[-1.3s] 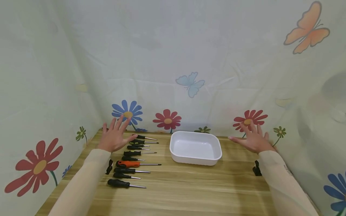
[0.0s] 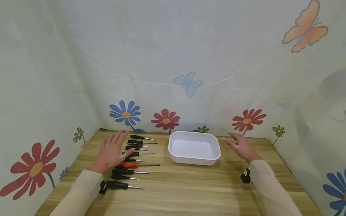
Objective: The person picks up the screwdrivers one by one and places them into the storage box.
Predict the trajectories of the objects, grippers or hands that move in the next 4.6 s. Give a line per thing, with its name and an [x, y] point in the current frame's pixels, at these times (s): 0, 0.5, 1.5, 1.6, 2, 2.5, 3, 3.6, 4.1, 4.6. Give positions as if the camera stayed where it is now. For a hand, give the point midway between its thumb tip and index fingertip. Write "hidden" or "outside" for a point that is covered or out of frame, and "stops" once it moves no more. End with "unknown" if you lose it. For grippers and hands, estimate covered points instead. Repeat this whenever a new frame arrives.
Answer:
left hand: [129, 139] [123, 146] [114, 158] [114, 159] [113, 161] [114, 165] [113, 171] [112, 173] [114, 174] [114, 176]
right hand: [221, 135] [221, 134] [218, 137] [218, 137] [215, 140] [214, 144] stops

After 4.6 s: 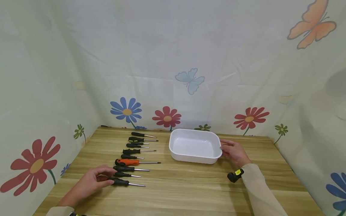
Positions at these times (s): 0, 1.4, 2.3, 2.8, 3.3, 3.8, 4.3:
large black-handled screwdriver: [124, 183] [124, 183] [126, 181] [128, 176] [134, 170] [140, 160] [148, 151]
left hand: [115, 174] [117, 180] [118, 177] [120, 173] [126, 167] [131, 158] [140, 150]

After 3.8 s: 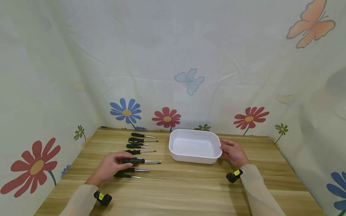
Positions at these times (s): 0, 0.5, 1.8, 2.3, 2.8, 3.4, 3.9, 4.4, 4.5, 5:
large black-handled screwdriver: [140, 161] [148, 152] [163, 138] [170, 136] [175, 135] [181, 133] [184, 136] [189, 137] stops
left hand: [131, 159] [140, 151] [155, 137] [162, 135] [167, 133] [173, 132] [177, 134] [182, 135] stops

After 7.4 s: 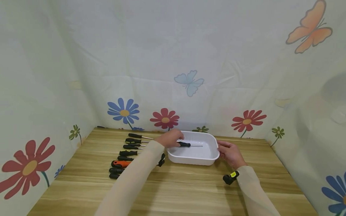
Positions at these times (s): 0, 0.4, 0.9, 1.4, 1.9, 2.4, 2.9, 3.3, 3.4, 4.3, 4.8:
left hand: [179, 142] [176, 140] [167, 143] [157, 148] [146, 151] [138, 155] [130, 161] [127, 163] [126, 163] [115, 173] [116, 174]

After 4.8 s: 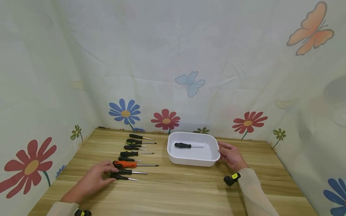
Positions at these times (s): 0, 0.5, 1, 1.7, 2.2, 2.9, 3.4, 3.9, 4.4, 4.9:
slim black-handled screwdriver: [124, 178] [124, 178] [124, 179] [125, 180] [128, 176] [134, 171] [138, 166] [143, 158] [149, 153] [154, 148]
left hand: [116, 174] [117, 177] [117, 179] [118, 180] [122, 177] [127, 169] [131, 165] [135, 158] [140, 153] [145, 148]

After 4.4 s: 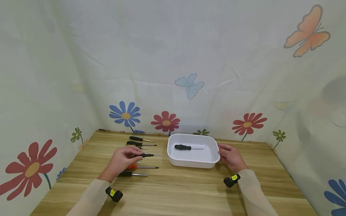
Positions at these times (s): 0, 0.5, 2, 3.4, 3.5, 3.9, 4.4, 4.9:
slim black-handled screwdriver: [149, 155] [153, 149] [170, 142] [181, 145] [181, 145] [184, 146] [185, 148] [184, 150]
left hand: [140, 155] [145, 150] [162, 140] [176, 143] [177, 143] [180, 144] [180, 147] [179, 149]

